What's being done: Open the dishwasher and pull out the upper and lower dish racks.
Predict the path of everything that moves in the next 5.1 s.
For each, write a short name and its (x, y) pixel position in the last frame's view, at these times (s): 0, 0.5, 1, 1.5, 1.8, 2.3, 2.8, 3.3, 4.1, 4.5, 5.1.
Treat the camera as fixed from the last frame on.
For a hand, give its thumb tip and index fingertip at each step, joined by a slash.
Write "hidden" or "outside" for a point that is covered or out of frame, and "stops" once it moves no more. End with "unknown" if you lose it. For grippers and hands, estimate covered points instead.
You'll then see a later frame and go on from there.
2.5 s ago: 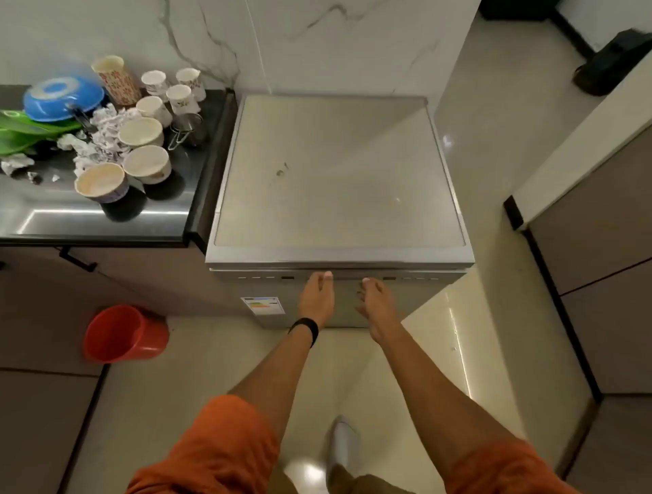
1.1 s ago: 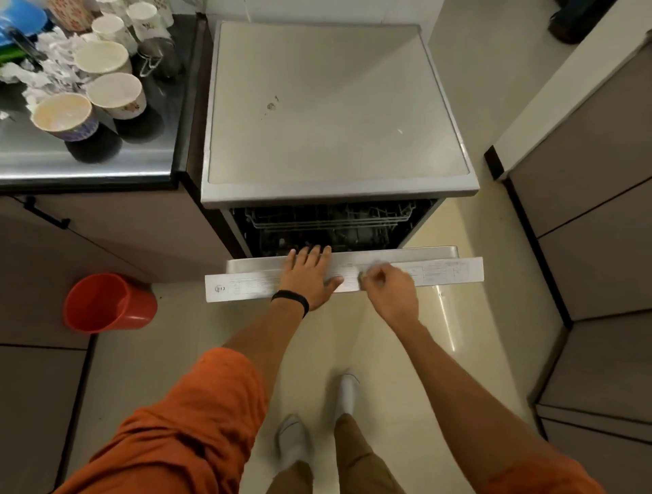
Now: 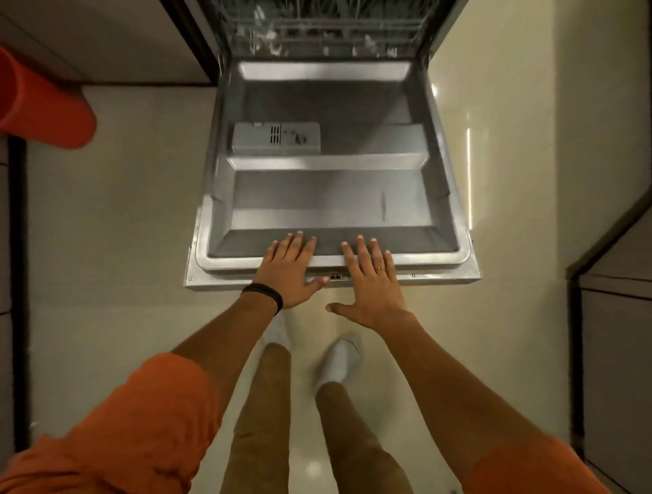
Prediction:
silver dishwasher door: (328, 163) (328, 172) (328, 183) stops
lower wire dish rack with cutlery basket: (324, 36) (324, 36) (324, 36) (324, 36) (324, 36) (324, 29) (326, 65) (329, 138) (327, 171) stops
left hand: (326, 276)/(312, 235) (321, 285)/(313, 254) (316, 275)/(312, 248) (310, 107)/(307, 68) (318, 26)/outside (317, 28)/outside (317, 131)/(321, 97) (317, 230)/(325, 203) (304, 121)/(311, 68) outside outside
right hand: (325, 302)/(348, 241) (325, 302)/(336, 260) (329, 289)/(337, 253) (316, 131)/(331, 84) (327, 42)/outside (340, 53)/outside (342, 144)/(345, 95) (343, 251)/(347, 204) (343, 123)/(342, 61) outside outside

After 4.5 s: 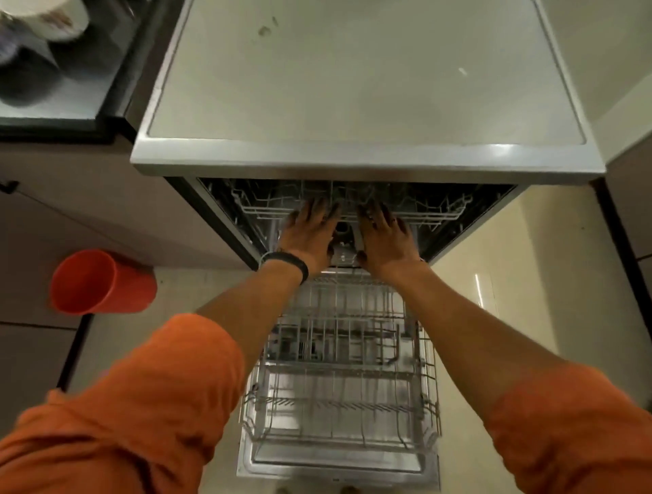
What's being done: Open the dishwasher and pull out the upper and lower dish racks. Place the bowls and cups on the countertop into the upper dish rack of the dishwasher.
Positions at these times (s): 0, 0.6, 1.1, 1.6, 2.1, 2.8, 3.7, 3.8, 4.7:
upper wire dish rack: (348, 199) (349, 216) (348, 240) (348, 264) (347, 291) (342, 300) stops
left hand: (330, 245)/(336, 200) (332, 288)/(331, 236) (331, 379)/(330, 317) (330, 429)/(329, 361) (326, 487)/(328, 408) (300, 463)/(303, 391) outside outside outside
right hand: (358, 251)/(360, 202) (360, 288)/(367, 235) (361, 376)/(368, 317) (367, 428)/(369, 360) (366, 483)/(366, 404) (347, 468)/(348, 395) outside outside (3, 22)/outside

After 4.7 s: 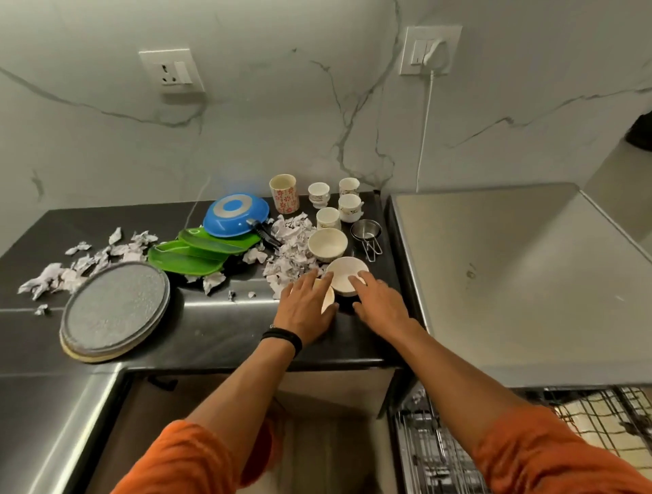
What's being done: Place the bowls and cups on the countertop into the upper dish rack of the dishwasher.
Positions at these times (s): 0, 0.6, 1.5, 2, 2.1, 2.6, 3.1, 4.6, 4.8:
white bowl with floral print: (346, 275) (385, 284) (639, 490) outside outside outside outside outside outside
left hand: (336, 302)/(329, 267) (368, 295)/(375, 260) outside outside outside outside outside (542, 390)/(545, 365) (451, 346)/(457, 321)
right hand: (356, 304)/(353, 276) (387, 300)/(391, 294) outside outside outside outside outside (556, 409)/(583, 387) (461, 364)/(483, 340)

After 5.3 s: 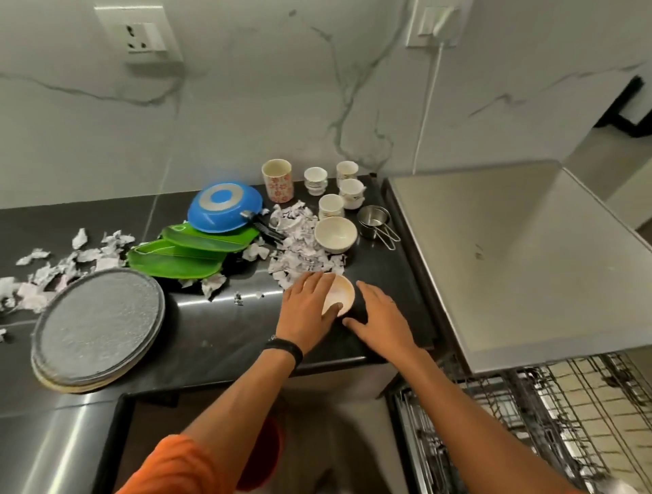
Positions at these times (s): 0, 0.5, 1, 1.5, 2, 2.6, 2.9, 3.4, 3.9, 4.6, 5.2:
white bowl with blue pattern: (334, 295) (344, 290) (473, 318) (645, 407) outside (615, 443) (603, 447) (594, 451) (617, 450) (621, 447) (625, 442)
left hand: (336, 305)/(330, 274) (339, 291)/(324, 266) (473, 300)/(469, 297) outside outside (612, 451)/(634, 440) (596, 447)/(619, 441) (583, 447)/(610, 444) (601, 449)/(629, 444) (609, 369)/(614, 340) (415, 266)/(413, 238)
right hand: (343, 318)/(359, 280) (341, 313)/(355, 277) (500, 312)/(504, 322) outside outside (608, 460)/(630, 446) (596, 457)/(622, 449) (590, 461)/(614, 455) (609, 467)/(641, 457) (638, 386)/outside (432, 275)/(443, 245)

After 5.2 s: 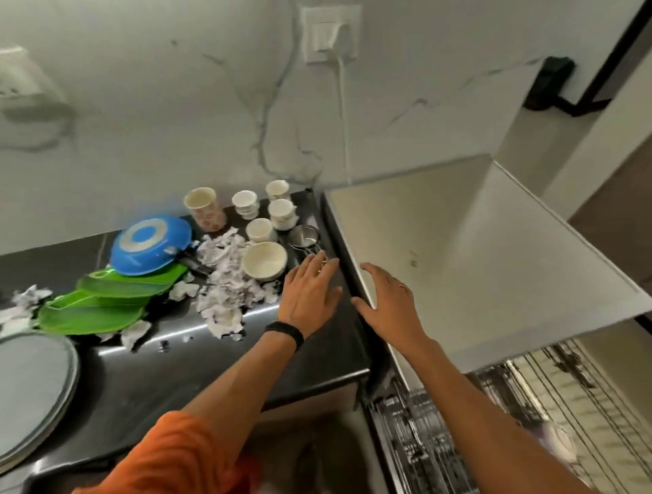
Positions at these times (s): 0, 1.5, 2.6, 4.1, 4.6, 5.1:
white bowl with dark dotted pattern: (265, 261) (498, 310) (555, 396) (528, 393) stops
left hand: (337, 289)/(334, 260) (492, 317)/(497, 305) (550, 410)/(554, 378) (564, 412)/(581, 392) (480, 322)/(486, 297) (328, 266)/(332, 249)
right hand: (353, 297)/(362, 263) (464, 319)/(527, 297) (546, 411)/(573, 394) (572, 424)/(596, 403) (505, 339)/(516, 314) (348, 260)/(353, 252)

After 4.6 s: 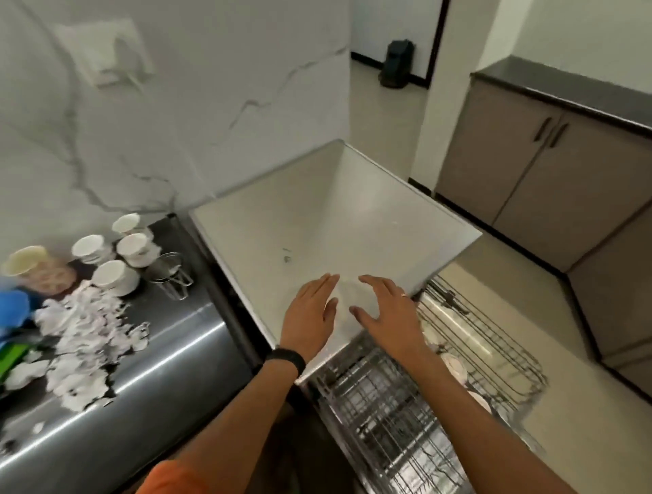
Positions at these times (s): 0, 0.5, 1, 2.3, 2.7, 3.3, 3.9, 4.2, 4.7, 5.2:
steel measuring cup with wire handle: (157, 269) (157, 269) (152, 267) (403, 303) (488, 348) (483, 347) (480, 353) stops
left hand: (332, 298)/(333, 273) (182, 292)/(183, 273) (151, 287)/(150, 270) (406, 291)/(399, 296) (497, 348)/(489, 342) (487, 355)/(485, 343) (474, 358)/(481, 349) (476, 360)/(482, 346) (490, 345)/(490, 331) (377, 297)/(374, 281)
right hand: (352, 306)/(360, 280) (198, 280)/(206, 269) (181, 273)/(186, 282) (418, 316)/(416, 323) (499, 368)/(508, 374) (485, 373)/(491, 363) (478, 374)/(487, 368) (476, 371)/(487, 366) (494, 358)/(501, 349) (396, 312)/(398, 297)

